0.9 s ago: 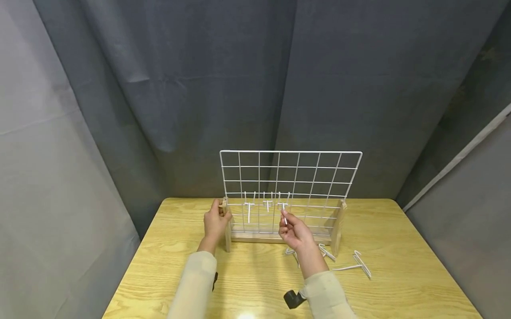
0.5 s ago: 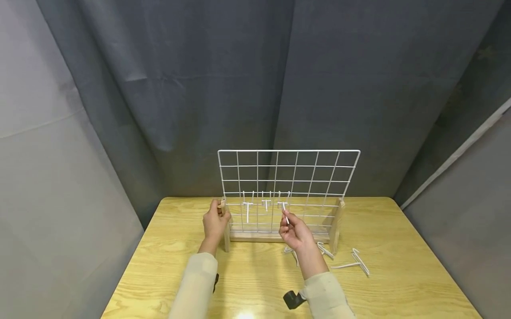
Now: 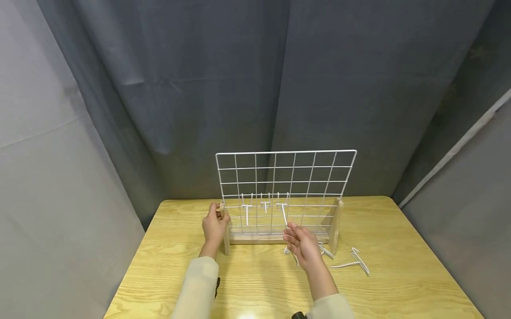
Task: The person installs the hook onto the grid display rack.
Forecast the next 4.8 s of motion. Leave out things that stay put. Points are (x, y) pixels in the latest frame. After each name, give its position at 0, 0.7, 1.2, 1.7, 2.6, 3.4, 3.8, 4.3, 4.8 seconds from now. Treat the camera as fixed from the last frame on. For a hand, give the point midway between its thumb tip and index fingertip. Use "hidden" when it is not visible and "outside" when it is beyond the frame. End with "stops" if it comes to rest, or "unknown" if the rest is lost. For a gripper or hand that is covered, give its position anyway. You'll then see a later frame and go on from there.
short white display hook: (288, 251) (288, 251) (288, 251) (288, 251) (293, 250) (296, 247) (298, 246) (303, 235) (304, 222)
right hand: (296, 223) (308, 241) (308, 246) (306, 247) (301, 252) (303, 250) (303, 249) (307, 239) (310, 226)

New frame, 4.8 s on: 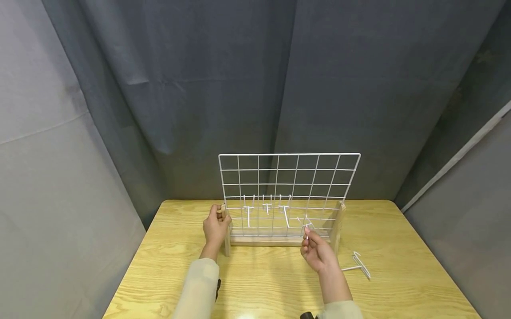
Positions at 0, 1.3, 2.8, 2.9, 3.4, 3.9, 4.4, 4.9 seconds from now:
short white display hook: (306, 224) (302, 203) stops
right hand: (312, 229) (307, 204) (321, 234) (322, 236) (327, 249) (334, 260) (340, 263) (331, 257)

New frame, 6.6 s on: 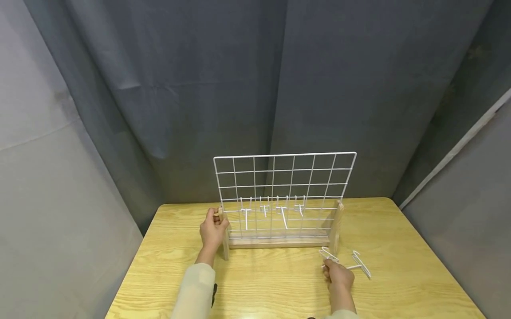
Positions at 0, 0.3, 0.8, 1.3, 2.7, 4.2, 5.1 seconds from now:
short white display hook: (329, 255) (326, 252) (319, 238) (319, 220) (315, 206) stops
right hand: (330, 258) (329, 253) (324, 241) (326, 223) (321, 207) (332, 237) (347, 256)

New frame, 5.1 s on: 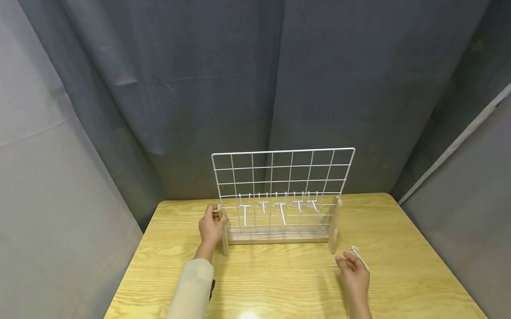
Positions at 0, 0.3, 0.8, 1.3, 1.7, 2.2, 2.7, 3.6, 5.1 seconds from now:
long white display hook: (360, 259) (360, 259) (360, 259) (358, 260) (359, 261) (358, 265) (359, 265) (359, 265) (342, 244)
right hand: (346, 252) (346, 260) (345, 262) (348, 261) (349, 264) (353, 276) (361, 275) (361, 273) (347, 248)

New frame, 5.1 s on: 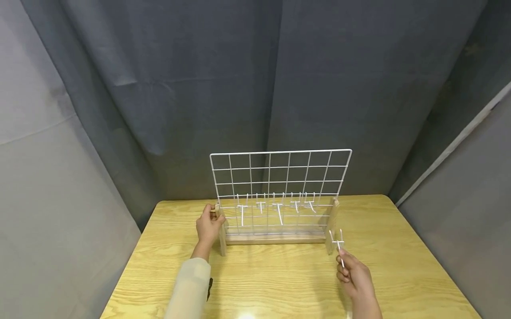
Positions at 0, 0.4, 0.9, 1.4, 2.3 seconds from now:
long white display hook: (339, 245) (336, 231) (332, 213) (332, 206) hidden
right hand: (344, 248) (342, 237) (339, 219) (340, 211) unknown

